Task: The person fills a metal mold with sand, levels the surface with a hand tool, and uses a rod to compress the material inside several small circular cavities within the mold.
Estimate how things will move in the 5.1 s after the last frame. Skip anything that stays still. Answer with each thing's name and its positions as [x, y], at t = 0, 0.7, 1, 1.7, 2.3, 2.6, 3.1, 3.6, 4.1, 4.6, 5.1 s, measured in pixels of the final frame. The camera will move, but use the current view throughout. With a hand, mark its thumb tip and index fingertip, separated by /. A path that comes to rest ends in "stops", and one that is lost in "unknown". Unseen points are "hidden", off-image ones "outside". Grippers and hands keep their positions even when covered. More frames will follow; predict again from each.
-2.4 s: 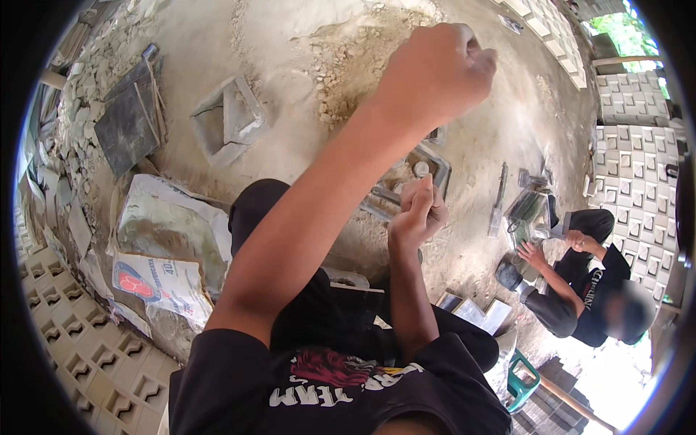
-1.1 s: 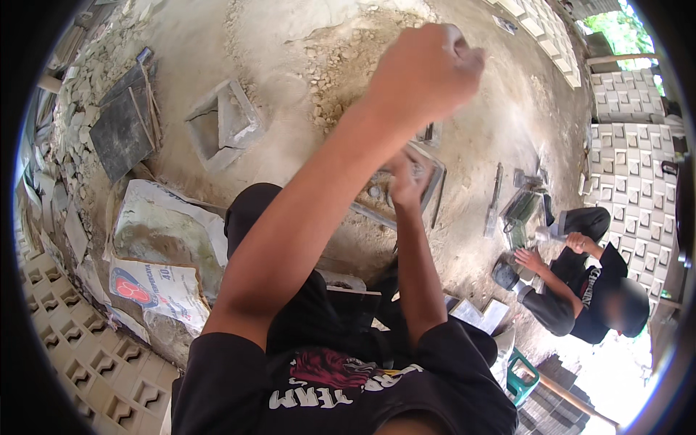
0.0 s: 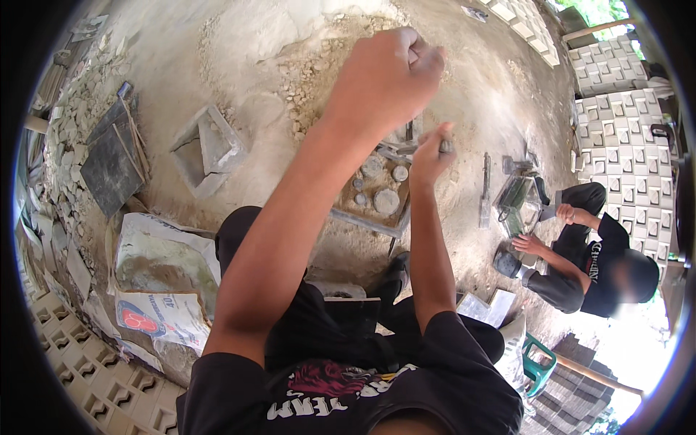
metal tamping rod with flat head: [419, 147] [405, 126] [415, 119] [411, 129] [406, 137] [409, 139] [396, 153] [401, 142] [404, 132] [412, 142] [430, 152]
left hand: [445, 58]/[416, 72] [425, 57]/[406, 67] [426, 57]/[405, 68] [433, 59]/[414, 64] [436, 62]/[418, 72] [439, 60]/[420, 64] [433, 60]/[412, 70] [433, 65]/[412, 75] [434, 61]/[414, 70] [443, 67]/[415, 75] [443, 73]/[417, 83]
right hand: [446, 125]/[427, 140] [408, 105]/[392, 124] [408, 97]/[395, 120] [392, 102]/[387, 120] [388, 115]/[384, 134] [387, 123]/[387, 144] [369, 141]/[389, 164] [380, 124]/[389, 153] [398, 102]/[399, 129] [432, 116]/[427, 143] [445, 122]/[437, 148]

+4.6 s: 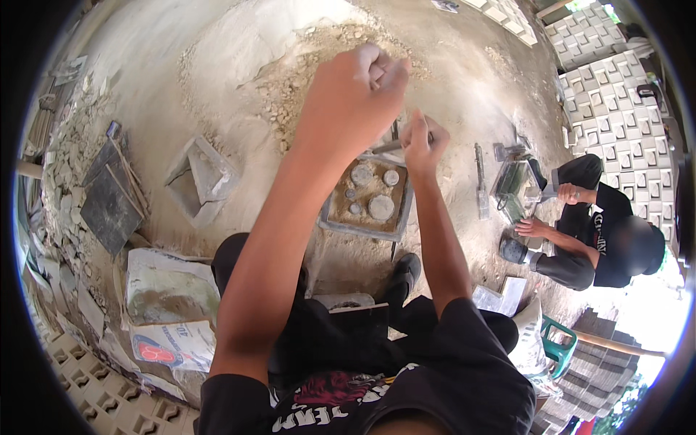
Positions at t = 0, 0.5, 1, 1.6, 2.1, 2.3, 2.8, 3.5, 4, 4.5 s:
metal tamping rod with flat head: [396, 145] [415, 152] [427, 159] [433, 160] [412, 154] [405, 153] [395, 146] [400, 146] [413, 153] [394, 141]
left hand: [408, 67]/[383, 80] [409, 74]/[387, 87] [415, 80]/[393, 89] [417, 85]/[393, 95] [425, 88]/[397, 100] [426, 83]/[400, 96] [425, 85]/[401, 92] [415, 80]/[391, 92] [423, 84]/[398, 88] [376, 72]/[351, 80]
right hand: [412, 116]/[411, 144] [426, 120]/[422, 147] [442, 126]/[440, 153] [457, 131]/[450, 156] [426, 120]/[420, 143] [423, 119]/[415, 142] [406, 114]/[405, 137] [411, 118]/[408, 142] [450, 132]/[436, 155] [394, 106]/[392, 134]

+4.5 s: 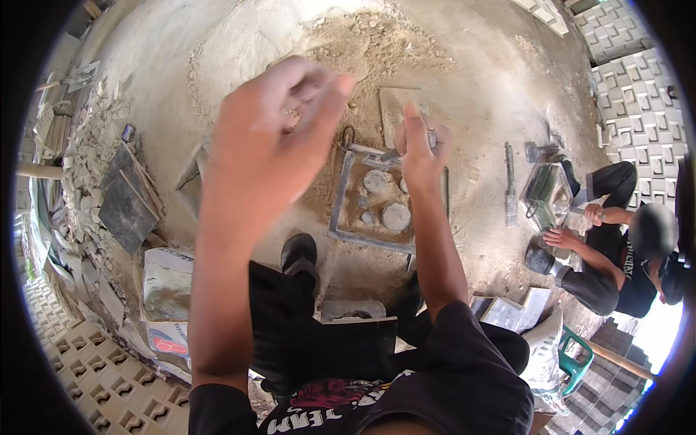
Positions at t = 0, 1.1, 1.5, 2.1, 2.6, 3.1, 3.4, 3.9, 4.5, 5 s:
metal tamping rod with flat head: [400, 152] [421, 181] [417, 148] [386, 148] [379, 146] [400, 169] [410, 184] [428, 172] [435, 179] [463, 201]
left hand: [347, 82]/[325, 92] [381, 147]/[383, 123] [435, 155]/[422, 157] [405, 131]/[390, 147] [393, 134]/[384, 149] [418, 155]/[410, 169] [432, 172]/[416, 193] [449, 167]/[432, 187] [428, 194]/[414, 161] [413, 145]/[388, 124]
right hand: [400, 110]/[399, 143] [438, 127]/[430, 153] [513, 142]/[489, 126] [530, 246]/[528, 235] [528, 233]/[526, 225] [533, 236]/[527, 224] [519, 238]/[513, 222] [529, 238]/[523, 225] [449, 167]/[437, 151] [511, 164]/[487, 178]

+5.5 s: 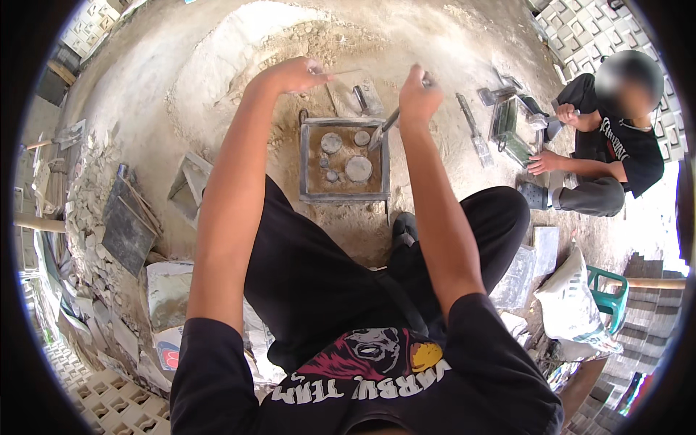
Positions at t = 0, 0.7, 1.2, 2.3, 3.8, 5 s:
metal tamping rod with flat head: [391, 119] [385, 130] [373, 114] [357, 111] [339, 119] [354, 132]
left hand: [336, 80]/[317, 77] [333, 83]/[314, 79] [329, 87]/[309, 82] [299, 92]/[281, 90] [322, 89]/[310, 80] [292, 85]/[291, 78]
right hand: [418, 66]/[405, 83] [398, 73]/[393, 100] [367, 69]/[369, 88] [335, 80]/[337, 87] [320, 76]/[324, 95] [337, 93]/[353, 110]

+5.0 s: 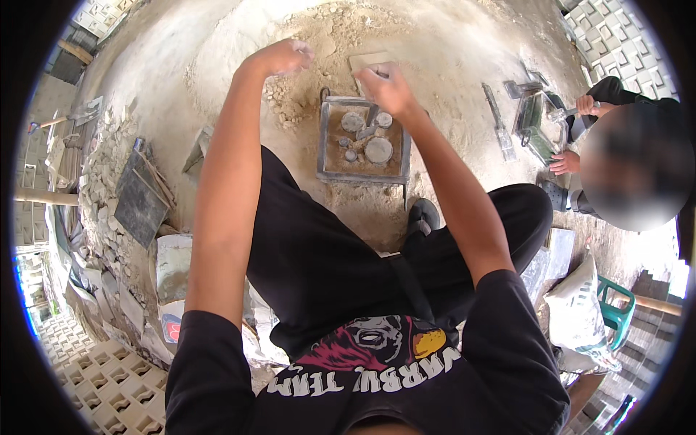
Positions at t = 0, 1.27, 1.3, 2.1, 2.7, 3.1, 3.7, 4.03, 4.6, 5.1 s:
metal tamping rod with flat head: [373, 111] [395, 97] [393, 98] [363, 114] [381, 97] [369, 87] [384, 79] [356, 83] [336, 79] [331, 82]
left hand: [310, 62]/[310, 55] [332, 63]/[321, 57] [332, 63]/[320, 57] [327, 61]/[320, 60] [331, 62]/[318, 55] [332, 60]/[319, 56] [319, 65]/[306, 63] [324, 61]/[312, 59] [290, 63]/[281, 60] [265, 67]/[257, 69]
right hand: [357, 70]/[372, 88] [395, 43]/[395, 70] [394, 42]/[395, 70] [349, 77]/[361, 96] [397, 32]/[392, 62] [370, 27]/[375, 57] [387, 23]/[398, 52] [339, 36]/[356, 59] [310, 51]/[330, 63] [308, 51]/[324, 62]

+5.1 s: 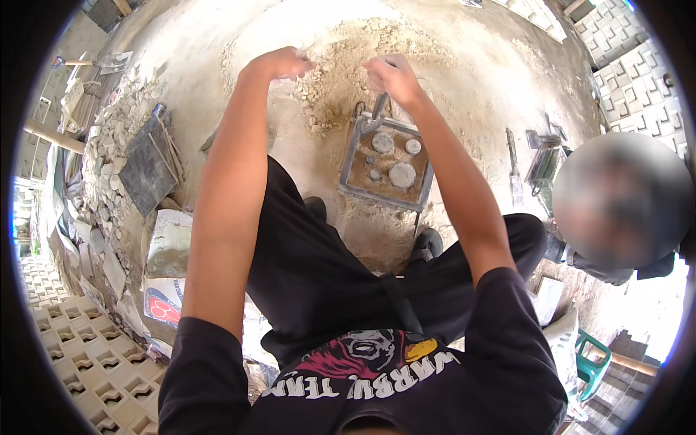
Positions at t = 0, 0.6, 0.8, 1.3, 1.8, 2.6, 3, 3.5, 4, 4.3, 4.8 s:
metal tamping rod with flat head: [380, 102] [375, 118] [375, 124] [371, 123] [373, 126] [403, 152] [409, 160] [408, 165] [417, 162] [407, 169] [409, 171]
left hand: [316, 69]/[305, 67] [322, 56]/[314, 56] [324, 61]/[316, 60] [338, 59]/[326, 62] [337, 61]/[327, 59] [366, 83]/[354, 78] [379, 82]/[367, 73] [385, 86]/[372, 75] [382, 86]/[370, 75] [383, 84]/[371, 74] [386, 89]/[373, 79]
right hand: [365, 65]/[378, 81] [362, 79]/[373, 96] [352, 96]/[367, 111] [344, 85]/[359, 107] [351, 76]/[376, 105] [394, 96]/[411, 130] [422, 99]/[421, 136] [420, 112]/[418, 143] [441, 98]/[438, 132] [421, 115]/[418, 146] [415, 118]/[413, 149]

